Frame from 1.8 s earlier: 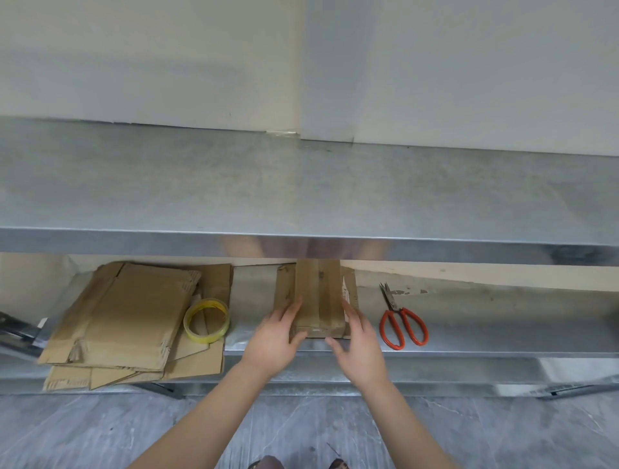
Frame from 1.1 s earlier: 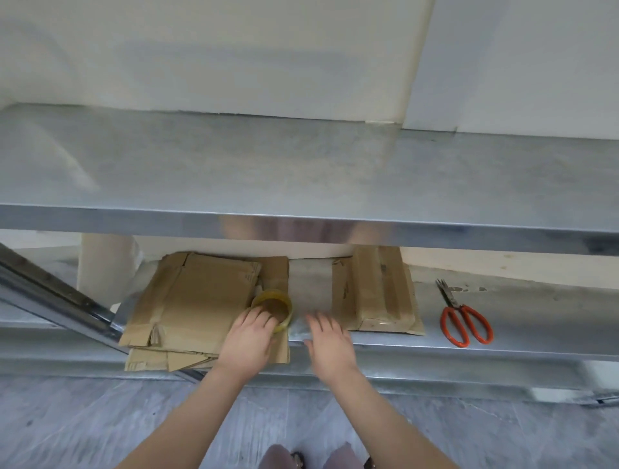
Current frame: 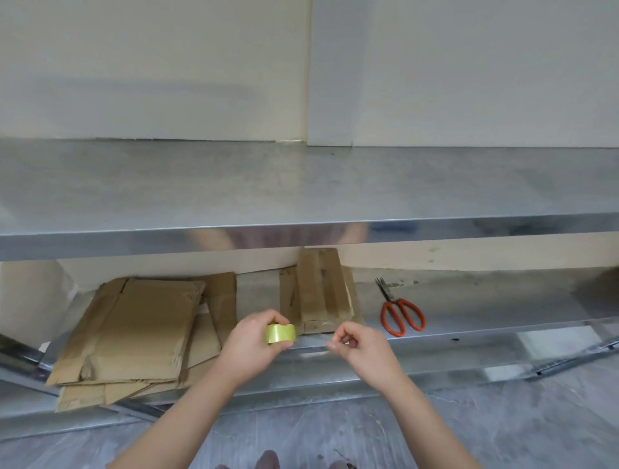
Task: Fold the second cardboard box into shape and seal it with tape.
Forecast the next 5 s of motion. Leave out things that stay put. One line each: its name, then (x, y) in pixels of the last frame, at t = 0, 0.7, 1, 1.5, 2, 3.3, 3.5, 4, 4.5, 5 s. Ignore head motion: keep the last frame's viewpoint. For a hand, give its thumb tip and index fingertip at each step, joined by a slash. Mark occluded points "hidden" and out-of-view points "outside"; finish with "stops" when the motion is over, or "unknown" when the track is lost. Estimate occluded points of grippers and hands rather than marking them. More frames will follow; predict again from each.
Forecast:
yellow tape roll: (280, 334) (282, 318) (281, 320) (289, 327) (290, 322) (273, 324) (270, 322) (269, 323) (270, 315) (267, 315)
red-handled scissors: (397, 308) (397, 308) (397, 308) (397, 308) (397, 308) (397, 307) (395, 307) (375, 323) (299, 391) (287, 370)
left hand: (292, 344)/(288, 326) (299, 325)/(291, 308) (298, 326)/(287, 311) (297, 332)/(314, 304) (299, 328)/(316, 306) (285, 330)/(282, 312) (282, 328)/(279, 312) (281, 330)/(279, 317) (281, 325)/(277, 312) (277, 324)/(276, 310)
right hand: (327, 345)/(334, 348) (364, 314)/(368, 316) (356, 309)/(364, 316) (349, 317)/(355, 317) (336, 326)/(340, 299) (402, 324)/(412, 312) (401, 325)/(412, 319) (384, 348)/(390, 338) (288, 409)/(304, 404) (280, 372)/(289, 380)

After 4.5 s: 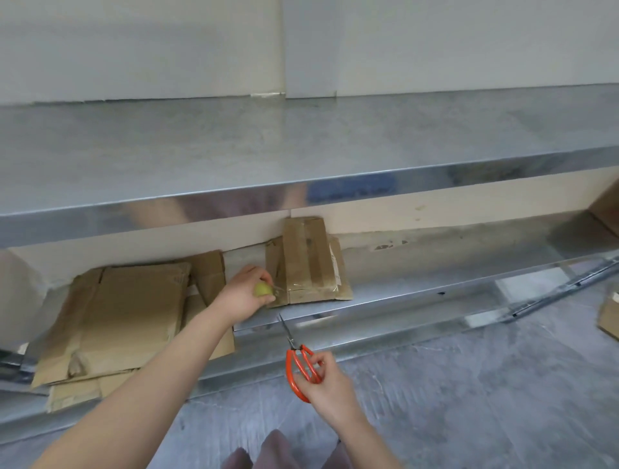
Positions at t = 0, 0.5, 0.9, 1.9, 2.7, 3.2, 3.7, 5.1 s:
yellow tape roll: (262, 288) (259, 289) (259, 292) (259, 297) (258, 300) (246, 288) (252, 296) (198, 307)
red-handled scissors: (299, 358) (285, 340) (288, 336) (382, 285) (373, 274) stops
left hand: (274, 297)/(268, 285) (269, 297)/(267, 283) (269, 299)/(267, 286) (272, 300)/(268, 289) (274, 299)/(268, 288) (259, 293)/(255, 282) (253, 296)/(261, 286) (213, 328)/(206, 307)
right hand: (290, 376)/(306, 369) (278, 342)/(288, 349) (291, 348)/(292, 350) (376, 296)/(392, 283) (317, 282)/(328, 264) (319, 283)/(325, 262) (269, 300)/(271, 289) (240, 319)/(239, 324)

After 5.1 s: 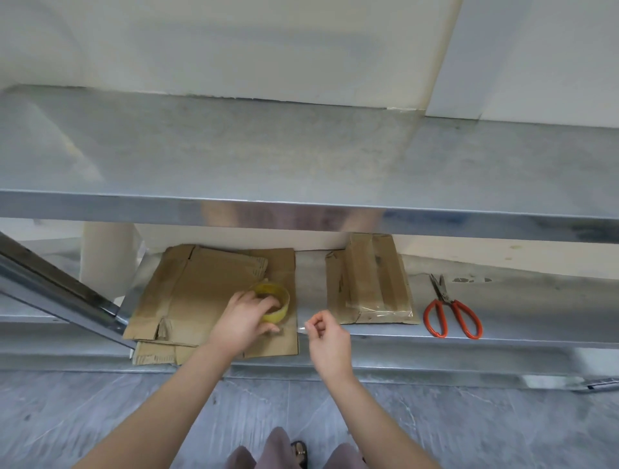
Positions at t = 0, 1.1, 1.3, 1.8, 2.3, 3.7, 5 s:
small cardboard box: (374, 278) (374, 278) (374, 278) (374, 278) (378, 283) (382, 289) (398, 307)
left hand: (283, 327)/(277, 303) (342, 340)/(339, 303) (380, 351)/(372, 315) (372, 323)/(352, 298) (364, 304)/(347, 293) (376, 326)/(370, 291) (375, 335)/(354, 276)
right hand: (309, 324)/(309, 329) (359, 338)/(362, 311) (402, 340)/(408, 315) (399, 329)/(396, 302) (397, 312)/(399, 302) (393, 316)/(403, 303) (435, 319)/(447, 300)

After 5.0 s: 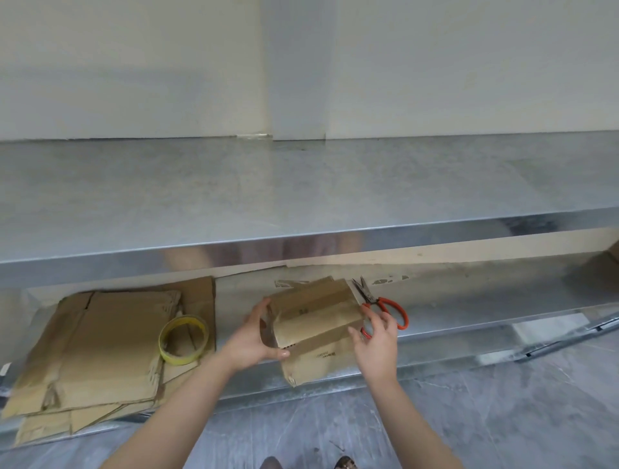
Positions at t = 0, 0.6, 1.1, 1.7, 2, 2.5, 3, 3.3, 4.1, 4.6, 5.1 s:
small cardboard box: (315, 321) (303, 317) (301, 299) stops
yellow tape roll: (183, 339) (183, 339) (183, 339) (191, 337) (189, 338) (219, 343) (260, 365) (263, 358) (273, 373) (265, 364) (261, 345)
left hand: (291, 354)/(270, 296) (303, 374)/(274, 330) (290, 335)/(279, 303) (192, 369)/(188, 353) (182, 367)/(180, 361) (216, 359)/(225, 344) (273, 382)/(276, 346) (279, 363)/(278, 338) (287, 359)/(286, 341) (280, 355)/(279, 339) (267, 339)/(273, 333)
right hand: (349, 327)/(359, 306) (300, 368)/(324, 321) (317, 332)/(326, 303) (218, 350)/(220, 329) (218, 351)/(224, 351) (254, 351)/(262, 353) (317, 343)/(320, 350) (329, 350)/(332, 356) (346, 333)/(350, 340) (341, 335)/(345, 341) (344, 318)/(346, 321)

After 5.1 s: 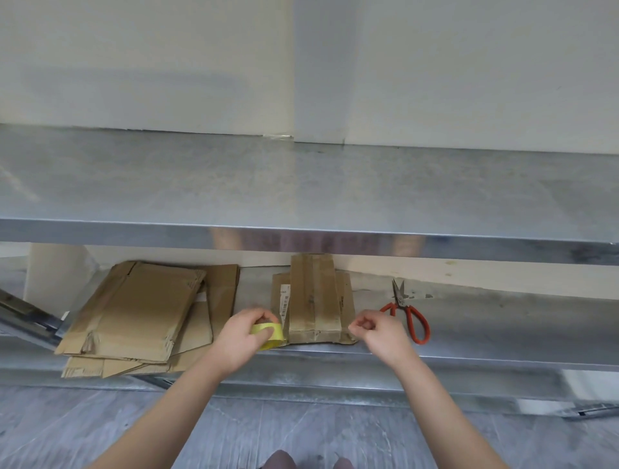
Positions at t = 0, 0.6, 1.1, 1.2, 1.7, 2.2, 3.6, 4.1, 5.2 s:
yellow tape roll: (268, 335) (271, 329) (269, 329) (265, 327) (258, 329) (260, 331) (251, 324) (252, 321) (250, 318)
red-handled scissors: (403, 311) (403, 311) (403, 311) (403, 311) (403, 311) (401, 309) (291, 393) (274, 376) (375, 379)
left hand: (273, 329)/(279, 325) (276, 320)/(278, 319) (279, 327)/(279, 322) (276, 329)/(275, 321) (271, 335)/(271, 320) (271, 339)/(271, 319) (259, 331)/(264, 318) (259, 328)/(265, 315) (257, 322)/(262, 309)
right hand: (351, 324)/(353, 327) (337, 323)/(344, 316) (323, 326)/(326, 303) (322, 325)/(326, 303) (319, 325)/(323, 304) (386, 326)/(395, 314) (267, 414)/(291, 392) (258, 382)/(274, 379) (363, 386)/(377, 371)

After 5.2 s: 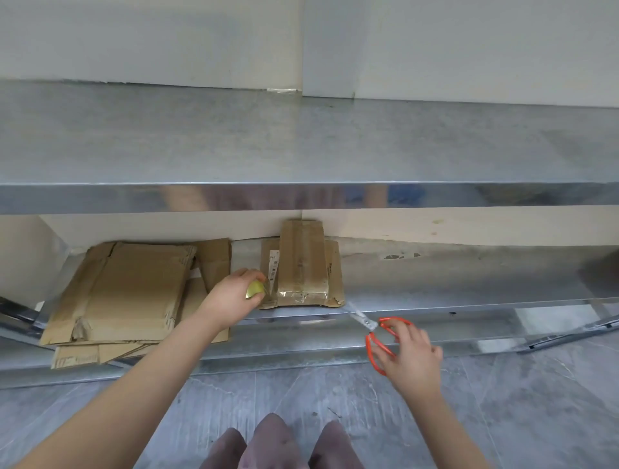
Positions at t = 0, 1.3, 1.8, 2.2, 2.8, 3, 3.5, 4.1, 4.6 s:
yellow tape roll: (254, 289) (232, 280) (238, 295) (230, 305) (195, 294) (202, 294) (202, 292) (201, 298) (201, 298)
red-handled scissors: (378, 333) (372, 286) stops
left hand: (261, 292)/(264, 280) (239, 286)/(241, 275) (250, 303)/(251, 285) (242, 327)/(252, 293) (209, 313)/(217, 286) (212, 316)/(222, 288) (217, 317)/(222, 289) (284, 307)/(282, 283) (288, 300)/(276, 287)
right hand: (369, 340)/(381, 326) (310, 286)/(319, 263) (273, 299)/(277, 280) (257, 306)/(255, 309) (238, 314)/(236, 319) (243, 312)/(244, 317) (239, 312)/(249, 307) (315, 310)/(319, 287) (323, 305)/(325, 282)

